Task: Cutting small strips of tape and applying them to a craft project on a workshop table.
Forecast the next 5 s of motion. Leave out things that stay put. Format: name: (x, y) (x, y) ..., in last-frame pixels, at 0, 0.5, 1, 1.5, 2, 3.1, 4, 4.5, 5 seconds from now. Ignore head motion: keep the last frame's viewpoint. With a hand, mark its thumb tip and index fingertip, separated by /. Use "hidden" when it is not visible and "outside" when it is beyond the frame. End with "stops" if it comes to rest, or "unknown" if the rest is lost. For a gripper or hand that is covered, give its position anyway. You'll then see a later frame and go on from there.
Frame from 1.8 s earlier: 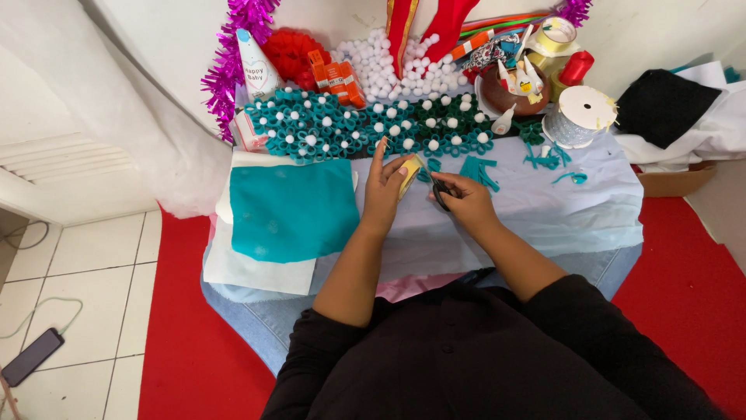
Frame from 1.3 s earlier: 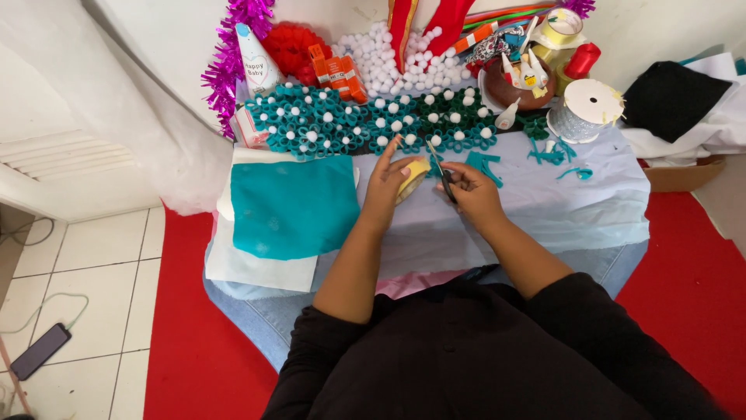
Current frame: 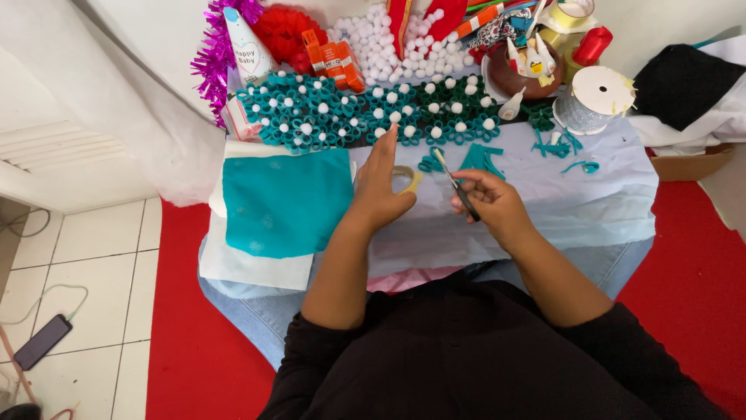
roll of yellow tape: (404, 181) (399, 204) (399, 204) (399, 204) (403, 197) (420, 194) stops
black-handled scissors: (459, 191) (454, 201) (453, 202) (452, 211) (456, 206) (461, 205) stops
small strip of yellow tape: (439, 155) (431, 168) (427, 174) (422, 191) hidden hidden hidden hidden hidden
left hand: (406, 195)/(393, 124) (392, 166)/(375, 126) (407, 171)/(394, 132) (415, 182)/(404, 135) (422, 202)/(415, 137) (427, 198)/(373, 128) (422, 191)/(373, 131) (414, 195)/(368, 128) (414, 203)/(373, 127)
right hand: (453, 204)/(456, 177) (446, 214)/(446, 186) (445, 216)/(447, 186) (445, 223)/(442, 197) (451, 217)/(450, 195) (454, 216)/(457, 188) (452, 213)/(453, 185) (458, 214)/(461, 184) (461, 218)/(457, 184)

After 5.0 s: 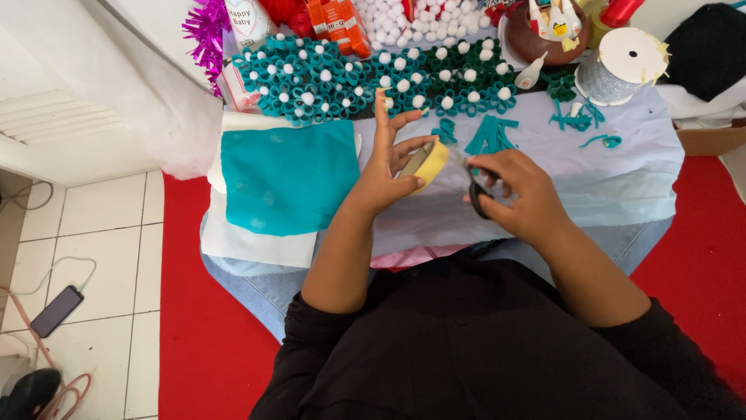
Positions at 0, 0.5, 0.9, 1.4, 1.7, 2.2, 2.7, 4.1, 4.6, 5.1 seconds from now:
roll of yellow tape: (425, 165) (437, 171) (436, 167) (444, 177) (445, 177) (443, 175) (430, 160) (431, 161) (430, 160) (417, 154)
black-handled scissors: (476, 182) (473, 166) (477, 167) (481, 164) (476, 166) (495, 147) (474, 181) (472, 183) (472, 182) (482, 172)
left hand: (422, 179)/(379, 95) (445, 190)/(412, 103) (444, 186)/(413, 102) (451, 193)/(425, 106) (450, 194)/(431, 110) (448, 187)/(417, 105) (435, 167)/(382, 96) (437, 170)/(387, 99) (435, 170)/(387, 100) (428, 171)/(393, 94)
right hand: (472, 196)/(470, 159) (460, 181)/(476, 146) (461, 185)/(482, 148) (468, 174)/(494, 143) (472, 171)/(481, 152) (479, 160)/(505, 134) (462, 190)/(466, 165) (462, 196)/(466, 168) (462, 195)/(465, 168) (474, 183)/(482, 156)

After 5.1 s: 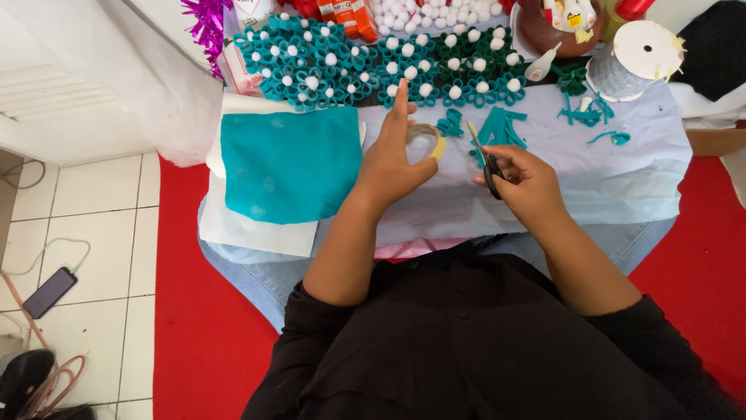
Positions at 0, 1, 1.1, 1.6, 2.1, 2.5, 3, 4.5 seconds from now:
roll of yellow tape: (424, 145) (383, 141) stops
black-handled scissors: (488, 166) (477, 193) (478, 192) (484, 189) (480, 192) (476, 196) (478, 180) (475, 179)
small strip of yellow tape: (472, 128) (446, 164) (446, 163) (452, 155) (447, 166) (444, 175) (439, 127) (450, 137)
left hand: (434, 163)/(402, 81) (437, 162)/(432, 96) (438, 161)/(429, 95) (438, 150)/(425, 92) (444, 162)/(436, 104) (440, 167)/(438, 104) (426, 128)/(402, 87) (439, 139)/(420, 90)
right hand: (480, 176)/(489, 149) (464, 205)/(462, 175) (465, 205)/(465, 174) (477, 203)/(472, 175) (481, 203)/(468, 184) (476, 205)/(464, 188) (470, 189)/(474, 166) (467, 190)/(469, 162)

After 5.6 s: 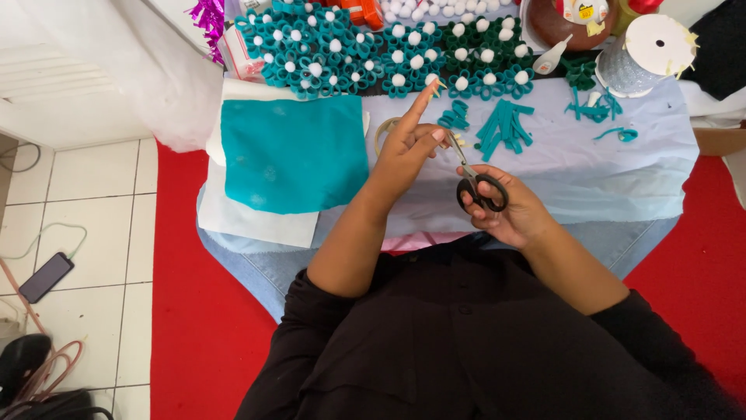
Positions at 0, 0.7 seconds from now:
small strip of yellow tape: (456, 139) (452, 114)
left hand: (440, 131)/(433, 82) (428, 118)/(411, 79)

